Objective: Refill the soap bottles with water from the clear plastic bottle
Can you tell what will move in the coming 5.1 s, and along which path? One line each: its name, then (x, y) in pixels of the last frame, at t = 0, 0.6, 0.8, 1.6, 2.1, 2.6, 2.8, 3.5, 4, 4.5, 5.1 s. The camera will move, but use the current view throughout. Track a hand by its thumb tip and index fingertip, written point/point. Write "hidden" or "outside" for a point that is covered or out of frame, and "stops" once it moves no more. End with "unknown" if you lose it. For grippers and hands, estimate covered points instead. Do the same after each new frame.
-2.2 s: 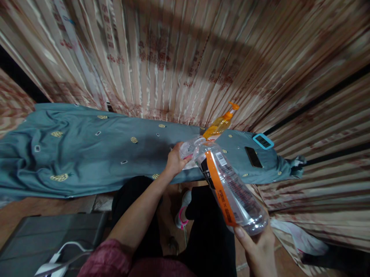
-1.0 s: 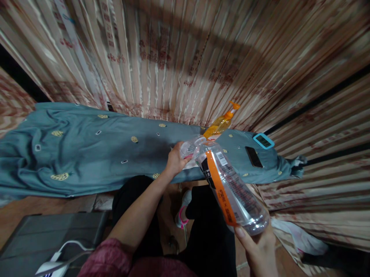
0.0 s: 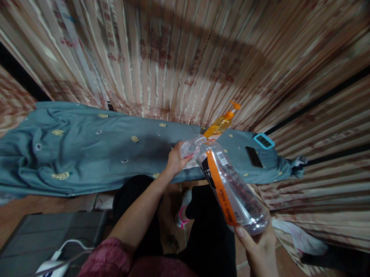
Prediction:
large clear plastic bottle with orange label: (234, 190) (234, 190) (234, 190) (234, 190) (234, 190) (234, 190) (234, 190) (234, 190) (233, 189) (229, 188) (226, 186)
right hand: (233, 220)/(247, 203) (233, 220)/(246, 203) (233, 220)/(246, 203) (233, 220)/(246, 203) (233, 219)/(246, 203) (233, 219)/(246, 202) (234, 219)/(248, 202) (234, 219)/(247, 202) (233, 219)/(246, 202) (229, 217)/(245, 199) (227, 217)/(240, 195)

